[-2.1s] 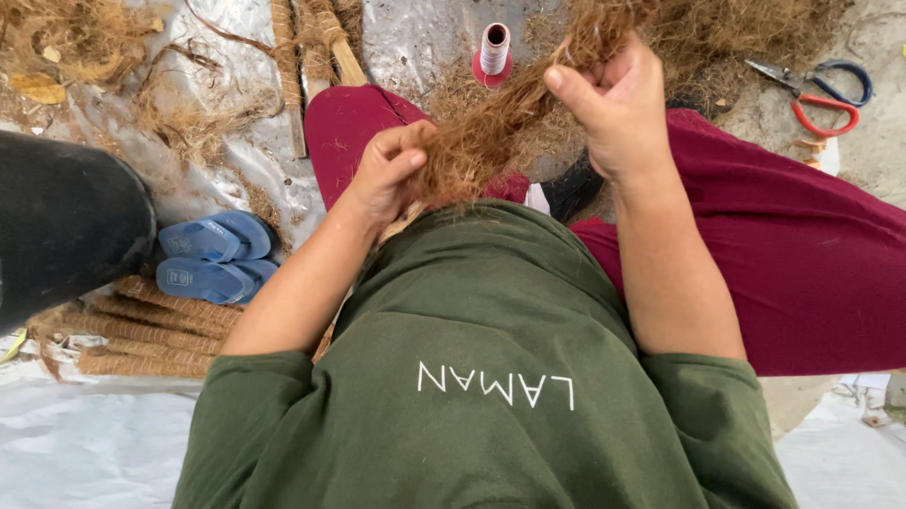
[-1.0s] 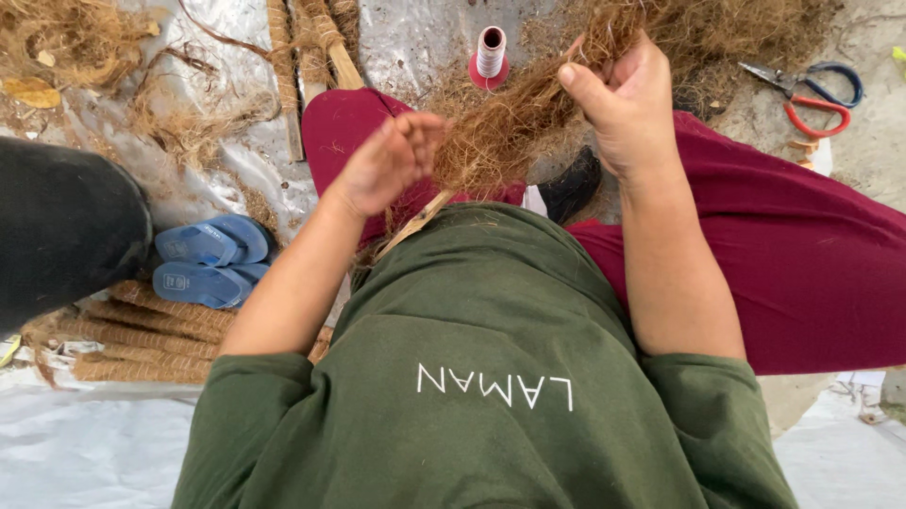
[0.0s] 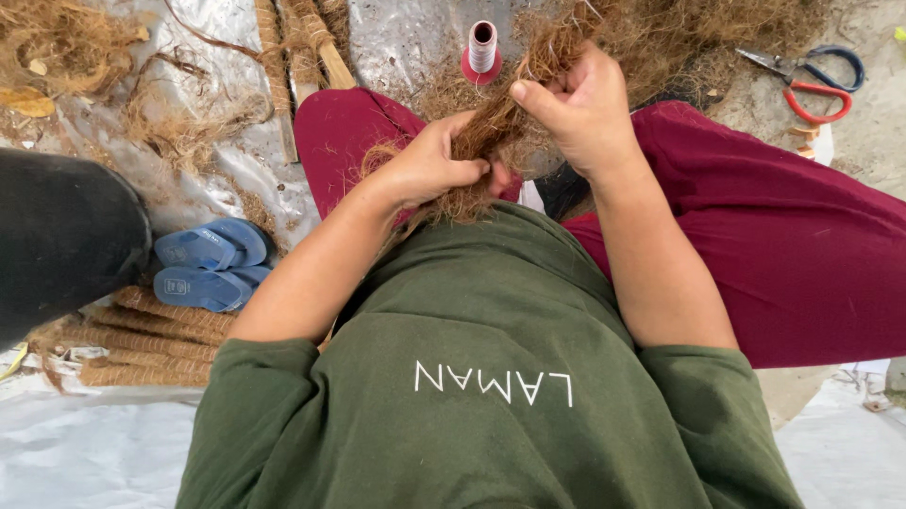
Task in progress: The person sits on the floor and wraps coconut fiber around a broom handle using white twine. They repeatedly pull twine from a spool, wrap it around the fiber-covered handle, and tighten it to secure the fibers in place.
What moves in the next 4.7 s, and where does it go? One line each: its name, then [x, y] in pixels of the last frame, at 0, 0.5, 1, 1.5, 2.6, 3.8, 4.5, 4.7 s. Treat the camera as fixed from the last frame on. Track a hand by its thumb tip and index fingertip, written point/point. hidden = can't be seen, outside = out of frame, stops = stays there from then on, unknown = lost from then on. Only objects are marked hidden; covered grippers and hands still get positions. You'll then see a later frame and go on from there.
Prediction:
wooden handle covered in coconut fiber: [512, 102] [512, 104] [518, 104] [521, 106] [521, 96] [502, 94] [460, 92] [470, 89]
white twine: [527, 71] [531, 67] [526, 88] [522, 99] [512, 98] [506, 74] [474, 76] [480, 82]
left hand: [481, 170]/[506, 137] [488, 149]/[478, 107] [470, 82]/[505, 98] [498, 156]/[525, 130] [501, 131]/[511, 124] [483, 137]/[501, 111] [438, 80]/[477, 118] [450, 101]/[471, 101]
right hand: [516, 87]/[541, 54] [522, 87]/[541, 43] [519, 103]/[550, 51] [515, 121]/[520, 86] [510, 116]/[513, 78] [508, 97]/[513, 71] [496, 101]/[496, 99] [513, 114]/[524, 113]

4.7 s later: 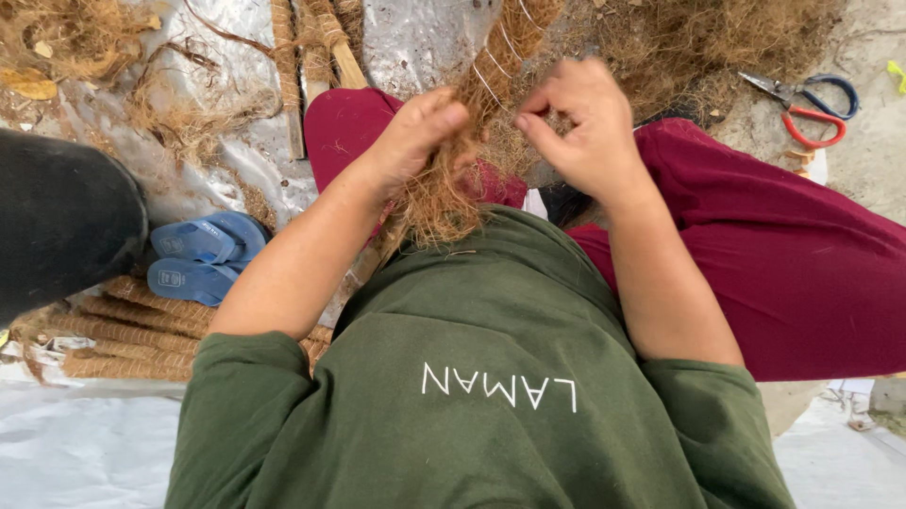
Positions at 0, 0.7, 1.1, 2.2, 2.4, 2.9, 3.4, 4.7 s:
wooden handle covered in coconut fiber: [478, 96] [486, 97] [483, 101] [510, 99] [486, 95] [506, 113] [514, 102] [515, 117]
white twine: [490, 89] [500, 92] [489, 92] [503, 92] [500, 97] [503, 125] [505, 101] [510, 118]
left hand: [459, 107]/[479, 108] [486, 125]/[491, 103] [472, 137]/[483, 127] [486, 103]/[508, 111] [481, 104]/[491, 114] [470, 165]/[473, 186] [477, 125]/[506, 144] [484, 164]/[512, 178]
right hand: [521, 123]/[532, 122] [509, 119]/[521, 142] [510, 114]/[527, 146] [510, 103]/[533, 100] [503, 123]/[531, 146] [502, 139]/[504, 118] [505, 115]/[513, 114] [510, 133]/[514, 109]

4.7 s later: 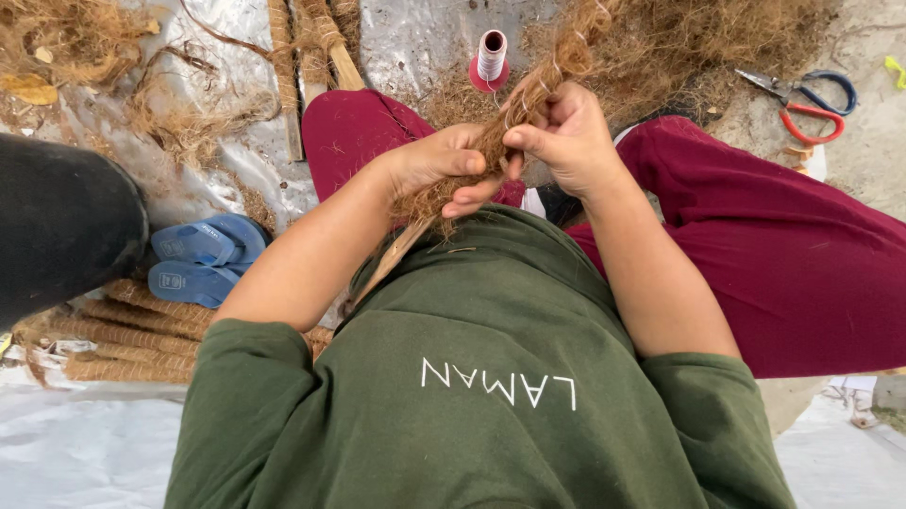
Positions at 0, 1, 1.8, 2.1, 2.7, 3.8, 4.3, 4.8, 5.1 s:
wooden handle covered in coconut fiber: [512, 116] [509, 103] [529, 81] [492, 71] [515, 110] [515, 111] [515, 112] [509, 115] [504, 112]
white twine: [508, 117] [510, 97] [550, 56] [524, 63] [513, 115] [520, 90] [530, 87] [518, 98] [501, 108]
left hand: [482, 163]/[511, 177] [485, 103]/[501, 150] [539, 106]/[526, 82] [497, 81]/[506, 96] [484, 119]/[500, 186] [494, 131]/[492, 94] [464, 134]/[457, 129] [446, 146]/[460, 137] [416, 172]/[426, 171]
right hand: [508, 132]/[512, 108] [518, 112]/[522, 73] [540, 65]/[570, 45] [535, 84]/[545, 113] [525, 139]/[521, 82] [523, 105]/[540, 114] [533, 99]/[586, 110] [523, 113]/[588, 127] [506, 126]/[528, 133]

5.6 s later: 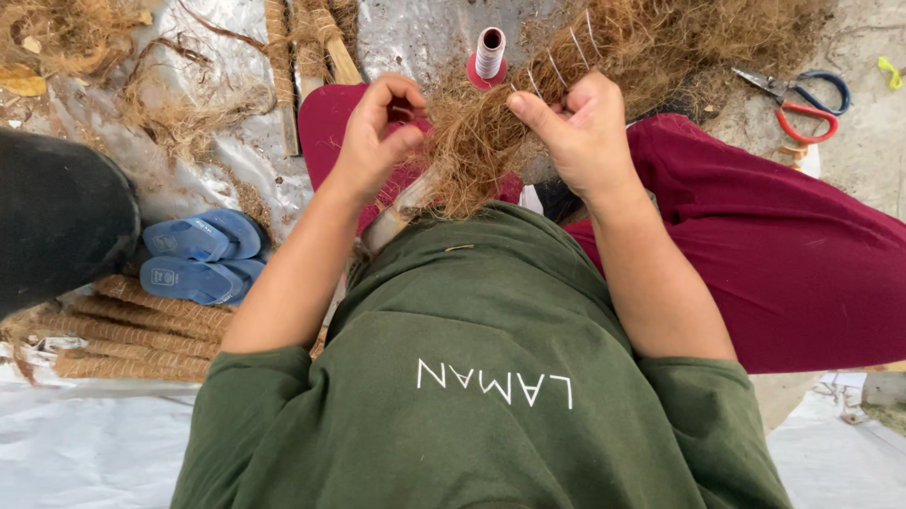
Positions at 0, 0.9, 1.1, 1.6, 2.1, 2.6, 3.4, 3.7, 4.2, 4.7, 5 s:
white twine: [515, 88] [522, 85] [532, 75] [533, 80] [532, 75] [510, 95] [522, 91] [517, 92] [505, 101] [497, 106] [505, 109]
left hand: [421, 129]/[415, 104] [435, 189]/[414, 179] [441, 190]/[423, 175] [494, 161]/[458, 118] [480, 167]/[453, 150] [448, 199]/[422, 186] [442, 177]/[419, 171] [402, 179]/[392, 110] [516, 176]/[511, 132] [494, 175]/[502, 132] [487, 132]/[495, 129]
right hand: [515, 102]/[570, 123] [525, 104]/[555, 120] [535, 89]/[590, 107] [535, 92]/[589, 111] [539, 99]/[555, 97] [509, 105]/[565, 130] [525, 105]/[554, 122] [521, 104]/[580, 126] [510, 117]/[532, 125] [502, 119]/[526, 135] [501, 142]/[548, 140]

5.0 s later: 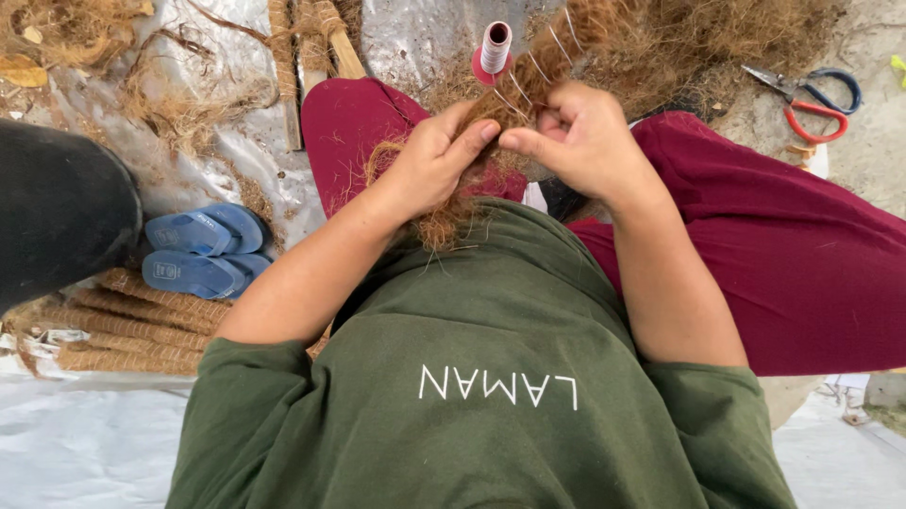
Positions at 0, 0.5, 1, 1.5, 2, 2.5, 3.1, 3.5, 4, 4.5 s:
wooden handle covered in coconut fiber: [507, 99] [492, 89] [525, 113] [515, 93] [488, 82] [463, 80] [515, 105] [507, 96] [477, 84] [522, 113]
white twine: [510, 105] [490, 92] [501, 128] [503, 90] [495, 99] [477, 88] [503, 116] [494, 103] [485, 97] [497, 147]
left hand: [491, 128]/[499, 125] [466, 114]/[484, 133] [475, 162]/[519, 177] [510, 151]/[496, 127] [488, 124]/[477, 92] [482, 115]/[475, 84] [485, 171]/[477, 179] [477, 127]/[504, 135] [458, 104]/[476, 127] [469, 169]/[469, 196]
right hand: [505, 138]/[553, 137] [516, 115]/[531, 139] [508, 140]/[511, 117] [508, 105]/[518, 77] [512, 137]/[523, 142] [526, 96]/[525, 112] [513, 132]/[513, 86] [504, 107]/[531, 106] [516, 122]/[536, 157] [500, 164]/[490, 132]

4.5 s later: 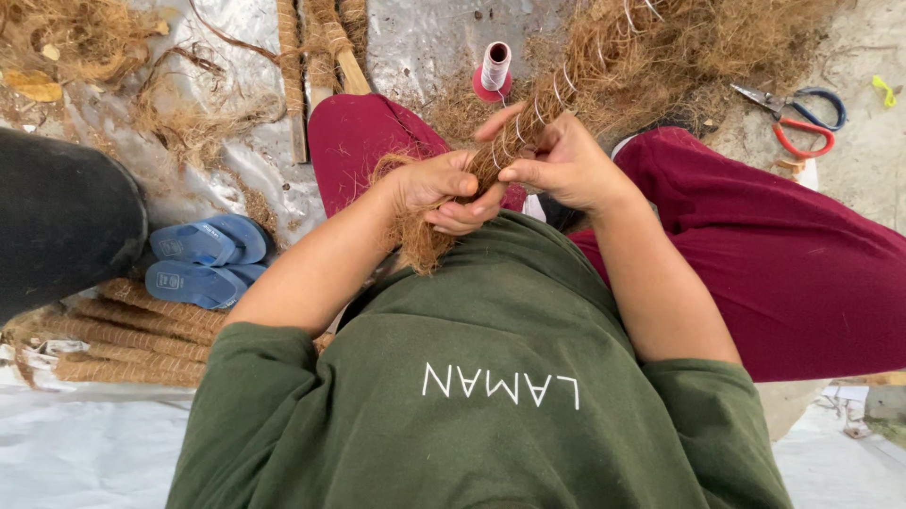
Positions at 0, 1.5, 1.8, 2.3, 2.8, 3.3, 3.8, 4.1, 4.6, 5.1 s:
wooden handle covered in coconut fiber: [521, 127] [529, 114] [524, 102] [512, 101] [535, 101] [516, 92] [543, 123] [539, 101] [475, 80] [506, 97]
white twine: [497, 160] [504, 131] [507, 106] [501, 114] [518, 107] [510, 97] [508, 143] [515, 112] [489, 112] [498, 117]
left hand: [470, 181]/[470, 208] [507, 169]/[505, 170] [494, 143]/[498, 128] [488, 150]/[490, 153] [516, 158]/[518, 120] [487, 120]/[505, 113] [495, 196]/[506, 184] [502, 143]/[505, 121] [463, 101]/[482, 96] [470, 118]/[492, 163]
right hand: [500, 176]/[490, 146] [500, 144]/[512, 122] [508, 125]/[557, 127] [513, 133]/[518, 95] [521, 123]/[544, 77] [521, 114]/[540, 150] [498, 164]/[512, 128] [511, 125]/[535, 98] [546, 160]/[522, 180] [515, 133]/[516, 86]

